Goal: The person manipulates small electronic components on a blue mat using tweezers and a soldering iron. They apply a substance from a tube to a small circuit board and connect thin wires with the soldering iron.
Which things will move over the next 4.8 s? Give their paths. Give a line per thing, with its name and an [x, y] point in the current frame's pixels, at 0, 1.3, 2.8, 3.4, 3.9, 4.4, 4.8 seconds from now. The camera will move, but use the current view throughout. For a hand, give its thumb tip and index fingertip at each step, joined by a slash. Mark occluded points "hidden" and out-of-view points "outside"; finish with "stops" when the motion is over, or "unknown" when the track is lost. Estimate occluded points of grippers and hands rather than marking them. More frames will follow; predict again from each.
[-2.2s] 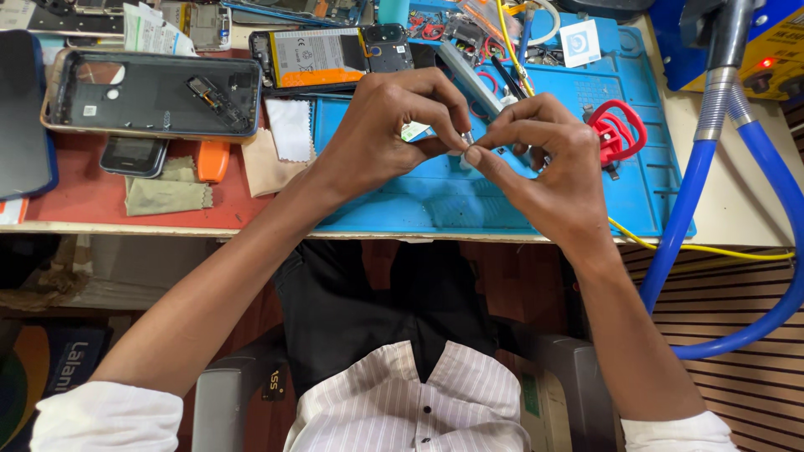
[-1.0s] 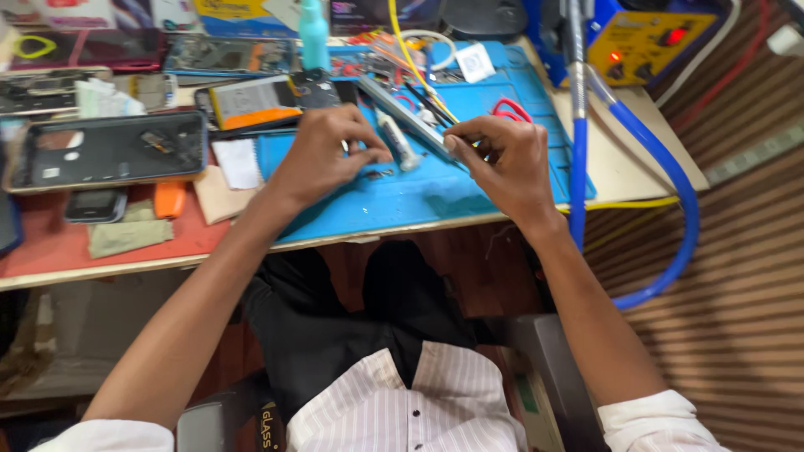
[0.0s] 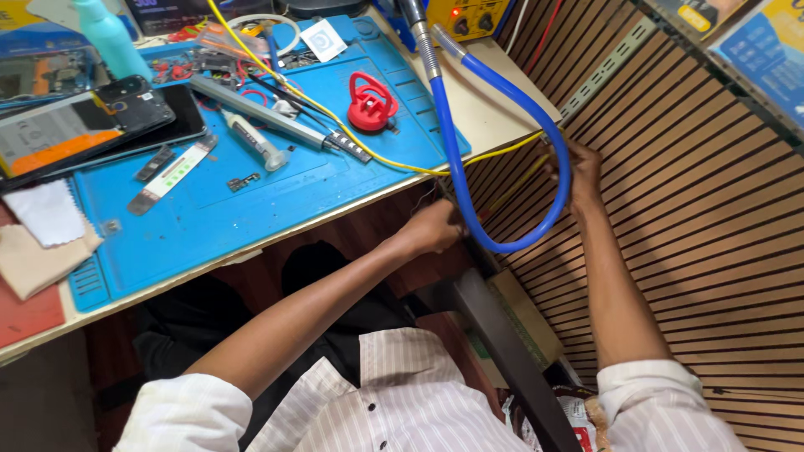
red and yellow soldering iron: hidden hidden [398, 274] [369, 91] outside [254, 28] [265, 38]
small black circuit board: [242, 182] [242, 182] [242, 182] [242, 182] [242, 182] [242, 182] [224, 183]
left hand: [464, 229]/[464, 222] [418, 228]/[425, 225] [317, 338]/[347, 314] [202, 197]/[200, 175] [216, 198]/[210, 174] [213, 200]/[200, 179] [206, 191]/[191, 176]
right hand: [546, 153]/[542, 152] [471, 279]/[479, 280] [451, 235]/[448, 232] [422, 19]/[399, 45] outside [302, 7]/[313, 6] [307, 11]/[318, 10]

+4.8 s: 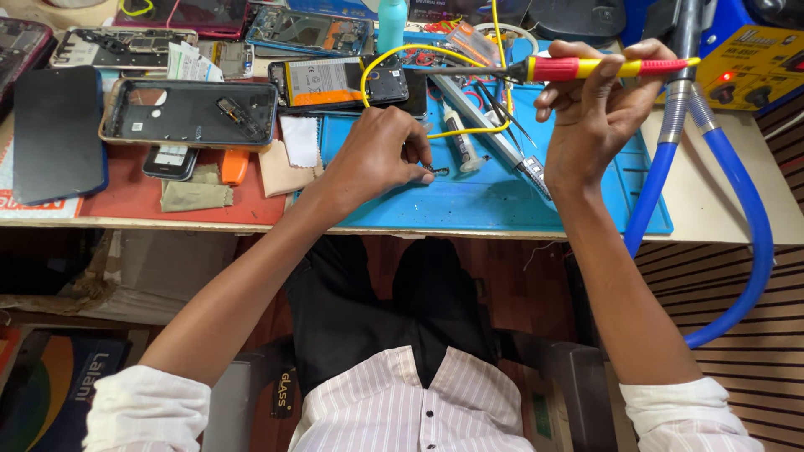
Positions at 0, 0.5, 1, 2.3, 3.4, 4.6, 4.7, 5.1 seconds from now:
red and yellow soldering iron: [555, 69] [558, 81] [542, 87] [531, 90] [501, 111] stops
small black circuit board: [437, 171] [389, 113] [389, 118] stops
left hand: [429, 176]/[424, 159] [389, 115]/[387, 109] [389, 126]/[386, 117] stops
right hand: [621, 63]/[622, 58] [620, 72]/[623, 68] [577, 86]/[600, 78] [554, 83]/[583, 79] [520, 101]/[554, 96] stops

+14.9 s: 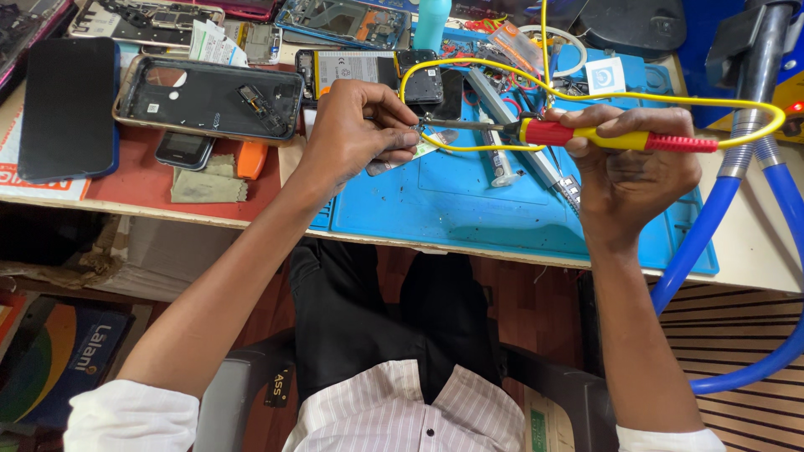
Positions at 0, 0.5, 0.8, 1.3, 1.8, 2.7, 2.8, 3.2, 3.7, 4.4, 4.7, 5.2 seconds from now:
red and yellow soldering iron: [548, 133] [548, 134] [549, 132] [559, 131] [557, 133] [639, 99] [658, 91] [638, 101] [734, 78] outside outside outside
small black circuit board: [422, 123] [422, 123] [422, 122] [424, 124] [425, 123] [452, 158] [459, 173] stops
left hand: [413, 131]/[413, 122] [414, 131]/[413, 123] [413, 131]/[413, 123] [417, 133]/[417, 125] [418, 133]/[417, 125] [441, 166]/[444, 152] [443, 182]/[449, 164] [539, 151]/[546, 120] [752, 95]/[761, 119] outside outside/[800, 179] [752, 180]/[739, 176]
right hand: [576, 125]/[615, 121] [576, 124]/[617, 121] [576, 125]/[616, 120] [577, 129]/[619, 122] [579, 126]/[620, 121] [672, 104]/[705, 108] [690, 103]/[714, 110] [665, 145]/[668, 126] [752, 267]/[714, 242] outside outside outside

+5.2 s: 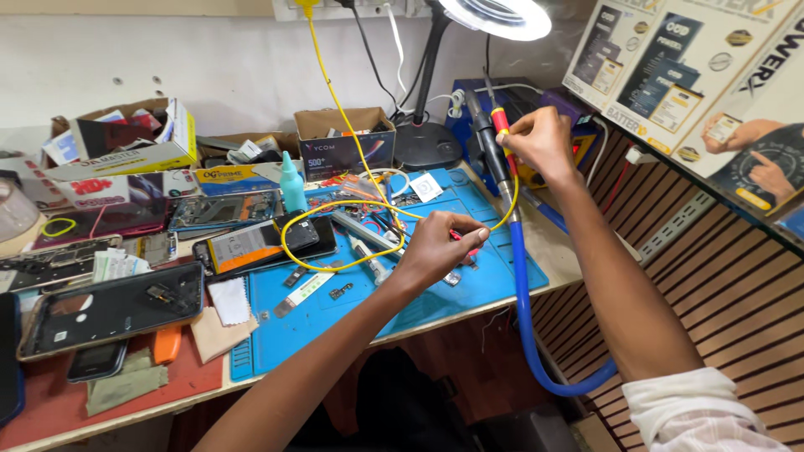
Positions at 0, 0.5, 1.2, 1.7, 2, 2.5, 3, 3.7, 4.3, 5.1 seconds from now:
red and yellow soldering iron: [500, 122] [497, 123] [468, 137] stops
small black circuit board: [340, 290] [340, 290] [340, 290] [340, 290] [340, 290] [340, 290] [340, 290] [340, 290] [340, 290] [324, 240]
syringe-style flux tube: [371, 261] [371, 261] [371, 261] [378, 263] [376, 234] [359, 278] [356, 282] [352, 285] [344, 287] [337, 284]
tiny silver metal connector: [264, 315] [264, 315] [264, 315] [264, 315] [264, 315] [264, 315] hidden hidden [270, 269] [321, 309]
left hand: [485, 235]/[485, 234] [427, 230]/[428, 227] [328, 246]/[328, 240] [311, 237]/[311, 232] [297, 258]/[291, 258] [264, 329]/[251, 313] [261, 336]/[253, 320] [260, 330]/[257, 311] [270, 281]/[264, 273] [322, 253]/[323, 235]
right hand: [499, 138]/[508, 135] [493, 141]/[509, 131] [369, 266]/[380, 252] [377, 277]/[378, 253] [384, 227]/[381, 215] [352, 254]/[361, 244] [349, 262]/[351, 250] [344, 267]/[343, 252] [332, 265]/[329, 252] [378, 218]/[364, 206]

